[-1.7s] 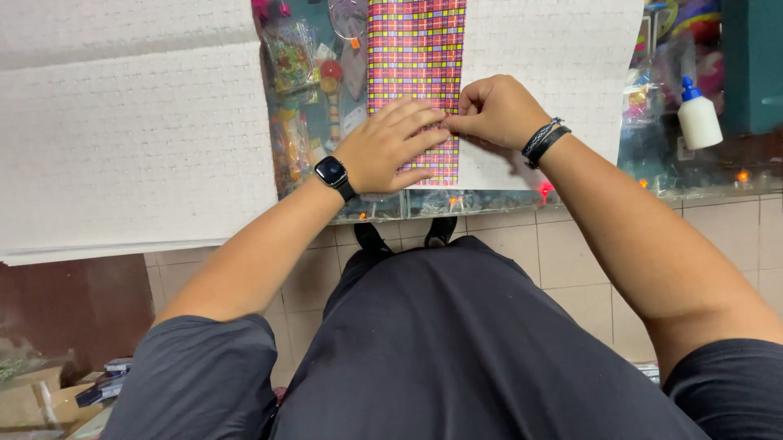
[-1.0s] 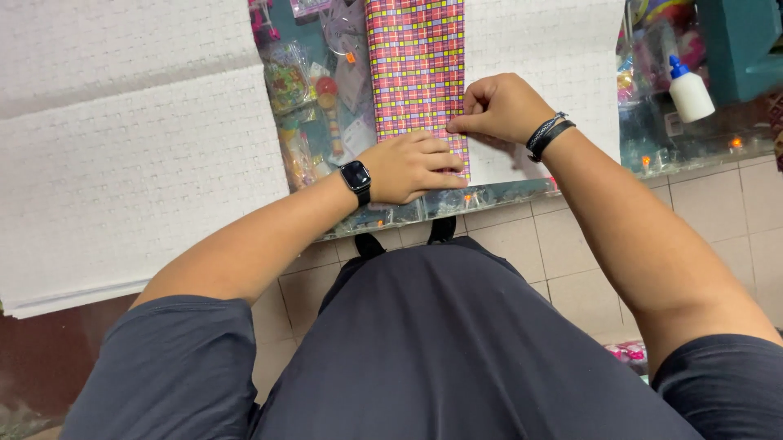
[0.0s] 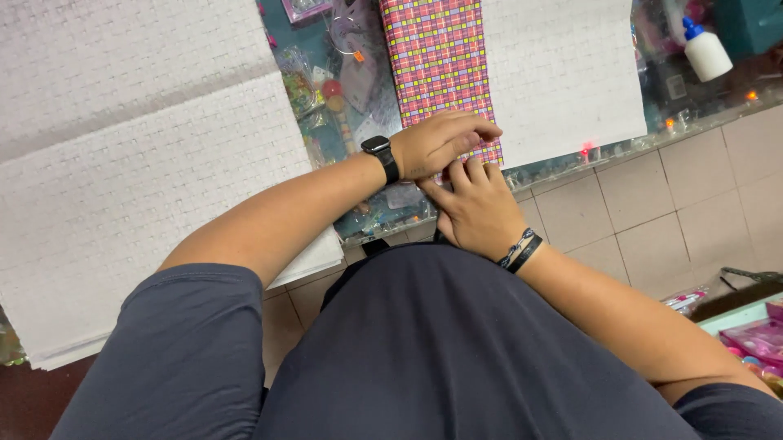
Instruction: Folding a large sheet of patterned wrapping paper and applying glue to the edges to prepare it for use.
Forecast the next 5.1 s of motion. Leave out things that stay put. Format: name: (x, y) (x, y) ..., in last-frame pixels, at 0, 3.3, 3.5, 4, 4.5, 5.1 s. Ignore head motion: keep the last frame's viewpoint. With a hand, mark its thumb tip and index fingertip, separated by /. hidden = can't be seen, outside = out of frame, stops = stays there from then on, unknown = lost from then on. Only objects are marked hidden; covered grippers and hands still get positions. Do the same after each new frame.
pink plaid wrapping paper sheet: (502, 43) outside outside (499, 6) (497, 2) outside
right hand: (440, 203)/(421, 177) (456, 212)/(457, 199) (548, 198)/(551, 198) (650, 151)/(642, 150) (662, 145)/(657, 145) (619, 131)/(618, 135)

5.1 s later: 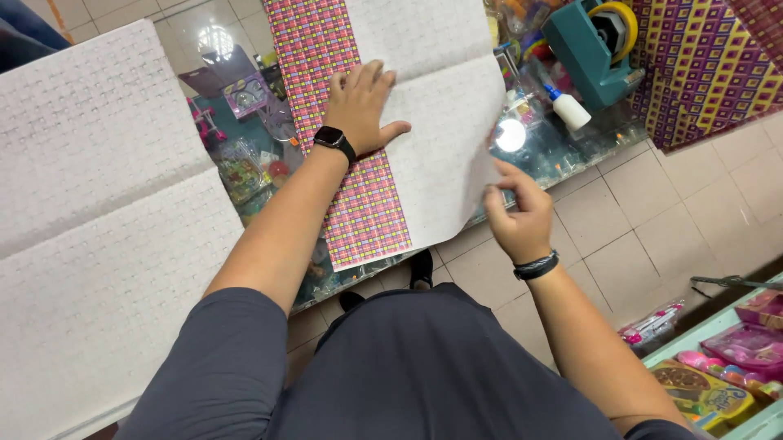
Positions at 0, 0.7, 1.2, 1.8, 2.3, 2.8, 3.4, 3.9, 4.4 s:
pink plaid wrapping paper sheet: (391, 86) (373, 96) (371, 113) (362, 127) (361, 128) (362, 129) (364, 129) (354, 123) (351, 119)
left hand: (409, 123)/(392, 81) (391, 98)/(388, 80) (389, 166)/(371, 135) (399, 230)/(387, 215) (399, 237)/(403, 236) (395, 235)/(405, 241) (395, 236)/(404, 243) (395, 232)/(400, 236) (408, 229)/(417, 223)
right hand: (495, 190)/(495, 193) (450, 221)/(449, 221) (439, 225)/(437, 224) (421, 235)/(419, 230) (419, 240)/(412, 231) (424, 241)/(413, 225) (426, 243)/(414, 227) (421, 241)/(411, 219) (463, 223)/(455, 211)

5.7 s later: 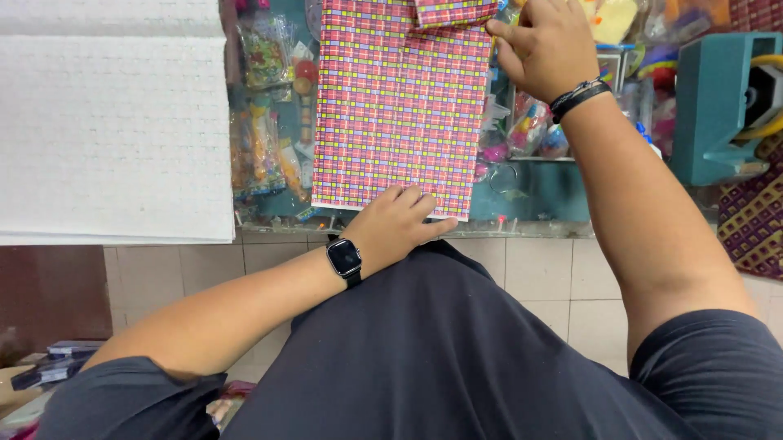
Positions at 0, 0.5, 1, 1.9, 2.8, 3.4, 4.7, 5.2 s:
pink plaid wrapping paper sheet: (406, 61) (405, 43) (408, 31) (428, 47) (447, 47) (427, 51) (439, 54) (338, 41)
left hand: (423, 221)/(454, 221) (421, 221)/(449, 220) (392, 211)/(416, 179) (360, 188)/(332, 148) (357, 199)/(323, 126) (353, 199)/(317, 121) (337, 219)/(313, 155) (346, 185)/(338, 199)

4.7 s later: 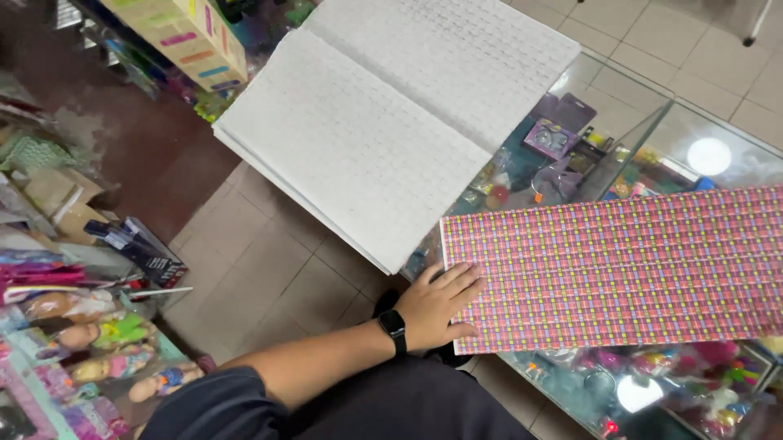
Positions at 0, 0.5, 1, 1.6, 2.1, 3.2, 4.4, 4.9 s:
pink plaid wrapping paper sheet: (636, 271) (551, 218) (678, 275) outside outside outside outside outside
left hand: (479, 338)/(485, 279) (497, 314)/(478, 318) unknown

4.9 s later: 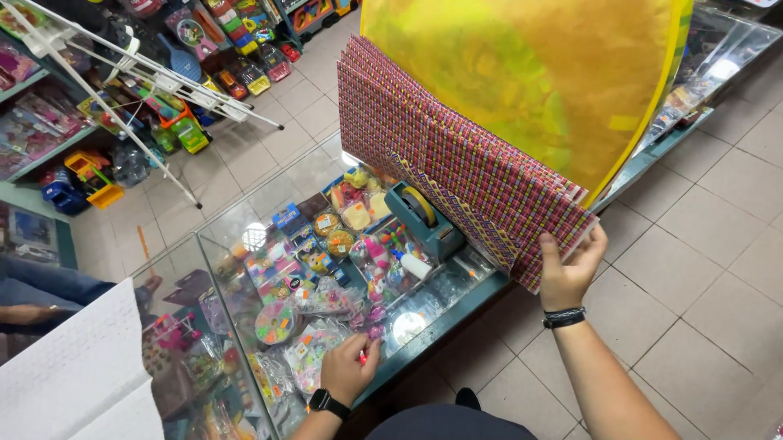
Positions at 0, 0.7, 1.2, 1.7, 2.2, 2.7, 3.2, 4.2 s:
pink plaid wrapping paper sheet: (438, 161) (437, 157) (436, 157) (439, 170) (441, 167) (458, 169) (438, 162) hidden
left hand: (377, 342)/(365, 362) (374, 342)/(364, 361) (373, 342)/(362, 360) (373, 342)/(362, 361) (437, 224)/(437, 206) (455, 160)/(449, 113) (412, 222)/(388, 179) (169, 437)/(147, 439)
right hand: (542, 236)/(581, 219) (539, 238)/(546, 222) (550, 234)/(573, 210) (556, 230)/(569, 213) (573, 242)/(579, 229) (553, 283)/(579, 244) (525, 238)/(555, 228) (448, 314)/(438, 313)

